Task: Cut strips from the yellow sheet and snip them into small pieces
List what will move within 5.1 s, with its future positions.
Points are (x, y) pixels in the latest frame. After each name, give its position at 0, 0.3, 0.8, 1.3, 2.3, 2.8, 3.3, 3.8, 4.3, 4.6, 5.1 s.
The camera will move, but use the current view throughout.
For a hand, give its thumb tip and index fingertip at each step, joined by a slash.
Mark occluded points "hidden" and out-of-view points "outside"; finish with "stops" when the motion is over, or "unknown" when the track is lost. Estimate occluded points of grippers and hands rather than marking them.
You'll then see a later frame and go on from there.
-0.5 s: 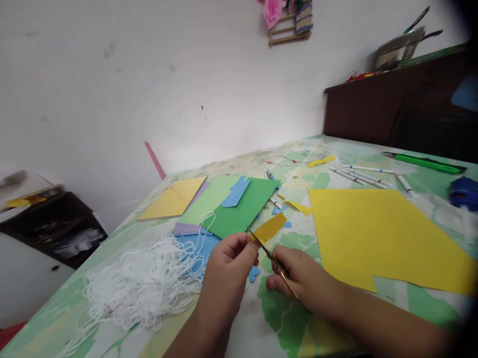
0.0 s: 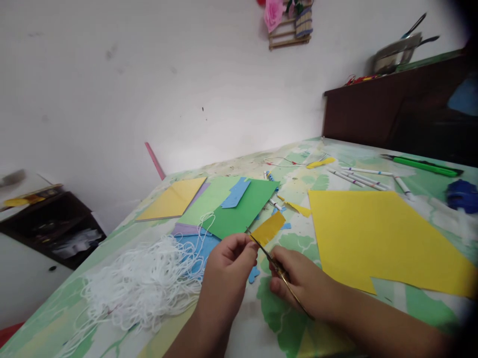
gold-handled scissors: (275, 265) (274, 263) (273, 264) (275, 264) (274, 262) (274, 261) (278, 258) (318, 217) (293, 243) (299, 234) (310, 221)
small yellow paper strip: (268, 229) (267, 228) (265, 227) (269, 237) (269, 233) (268, 235) (270, 230) (270, 239) (278, 254) (278, 252) (284, 233)
left hand: (256, 243)/(258, 249) (256, 242)/(258, 247) (255, 243)/(257, 249) (259, 242)/(262, 251) (258, 242)/(262, 254) (258, 245)/(261, 256) (259, 243)/(261, 252) (263, 249)/(262, 254) (267, 264)/(266, 266) (270, 257)/(269, 256) (279, 241)/(276, 235)
right hand: (263, 281)/(277, 277) (262, 280)/(276, 277) (260, 281)/(275, 276) (262, 280)/(277, 271) (261, 281)/(278, 272) (261, 284)/(280, 273) (265, 276)/(285, 266) (290, 229)/(288, 225) (282, 252)/(280, 241) (282, 247)/(288, 243) (287, 228)/(296, 228)

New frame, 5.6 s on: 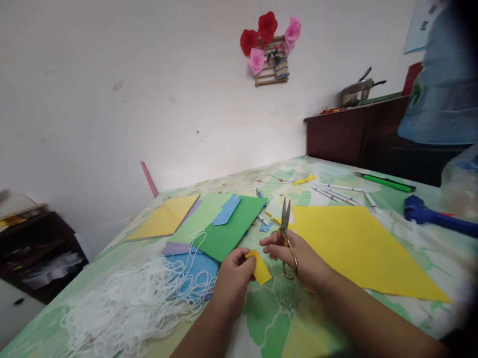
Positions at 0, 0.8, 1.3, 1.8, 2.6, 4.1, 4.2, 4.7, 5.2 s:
gold-handled scissors: (285, 235) (277, 257) (274, 256) (271, 235) (259, 248) stops
small yellow paper strip: (258, 267) (258, 266) (257, 267) (249, 259) (248, 260) (253, 253) (252, 253) (254, 254) (260, 255)
left hand: (258, 257)/(257, 256) (258, 258)/(262, 264) (255, 257)/(259, 258) (254, 252)/(252, 255) (251, 252)/(251, 255) (259, 261)/(261, 256) (257, 260)/(259, 256) (260, 265)/(259, 259) (264, 267)/(261, 267)
right hand: (266, 246)/(271, 244) (260, 268)/(270, 268) (262, 269)/(267, 264) (269, 252)/(274, 248) (254, 281)/(247, 285) (260, 269)/(260, 271) (260, 271)/(259, 270) (261, 264)/(258, 268) (263, 264)/(265, 266)

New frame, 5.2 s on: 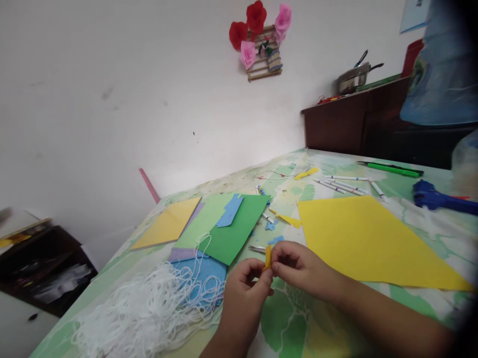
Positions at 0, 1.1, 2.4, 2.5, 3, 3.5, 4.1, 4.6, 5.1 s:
small yellow paper strip: (268, 258) (267, 257) (270, 263) (270, 262) (266, 258) (261, 253) (268, 247) (267, 260) (269, 265)
left hand: (274, 271)/(270, 270) (271, 269)/(274, 262) (271, 268)/(275, 270) (270, 268)/(274, 268) (267, 265)/(265, 255) (258, 262)/(261, 257) (268, 275)/(269, 253) (265, 265)/(263, 257) (266, 271)/(268, 267)
right hand: (273, 267)/(274, 269) (273, 264)/(272, 270) (274, 266)/(274, 270) (274, 266)/(274, 271) (273, 271)/(264, 271) (275, 312)/(258, 253) (284, 298)/(268, 237) (287, 303)/(263, 247) (277, 267)/(261, 251)

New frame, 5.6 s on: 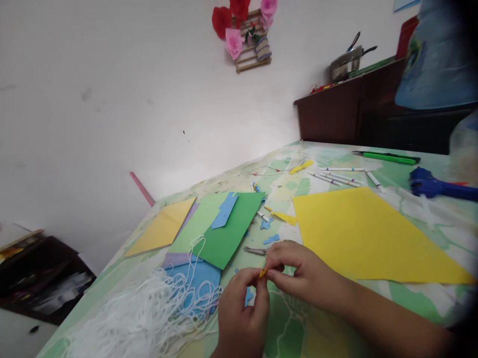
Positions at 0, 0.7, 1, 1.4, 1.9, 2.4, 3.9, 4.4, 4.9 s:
small yellow paper strip: (262, 273) (259, 276) (261, 277) (261, 276) (267, 270) (264, 274) (267, 271) (286, 241) (276, 227)
left hand: (261, 280)/(266, 274) (259, 275)/(263, 269) (262, 277)/(264, 267) (259, 279)/(258, 258) (266, 278)/(265, 260) (264, 281)/(269, 279) (263, 278)/(260, 277) (275, 283)/(277, 284) (273, 278)/(275, 279)
right hand: (269, 273)/(267, 281) (268, 275)/(260, 282) (264, 277)/(263, 279) (267, 277)/(265, 278) (274, 276)/(274, 277) (267, 277)/(270, 284) (266, 287)/(267, 285) (284, 243)/(285, 249) (289, 221)/(289, 226)

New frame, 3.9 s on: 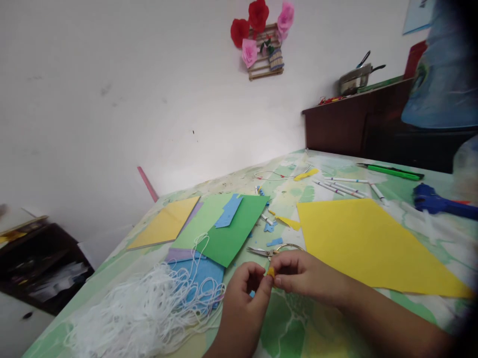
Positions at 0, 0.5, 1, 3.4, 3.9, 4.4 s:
gold-handled scissors: (272, 254) (272, 254) (272, 254) outside outside outside
small yellow paper strip: (271, 271) (290, 245) (280, 231) stops
left hand: (269, 277)/(266, 277) (280, 283)/(281, 284) (277, 279)/(279, 281) outside/(367, 336) outside outside
right hand: (272, 285)/(273, 284) (289, 246)/(289, 252) (295, 226)/(294, 231) (454, 282)/outside outside (466, 301)/outside

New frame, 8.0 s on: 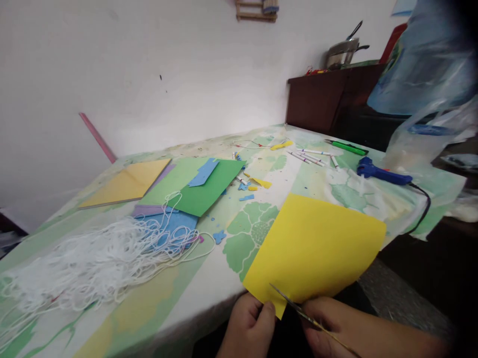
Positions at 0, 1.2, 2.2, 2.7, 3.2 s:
left hand: (275, 300)/(279, 305) (277, 295)/(278, 307) (282, 282)/(280, 303) (276, 284)/(275, 297) (284, 281)/(283, 305)
right hand: (309, 344)/(307, 353) (314, 329)/(320, 347) (313, 348)/(319, 352) (313, 344)/(319, 351) unknown

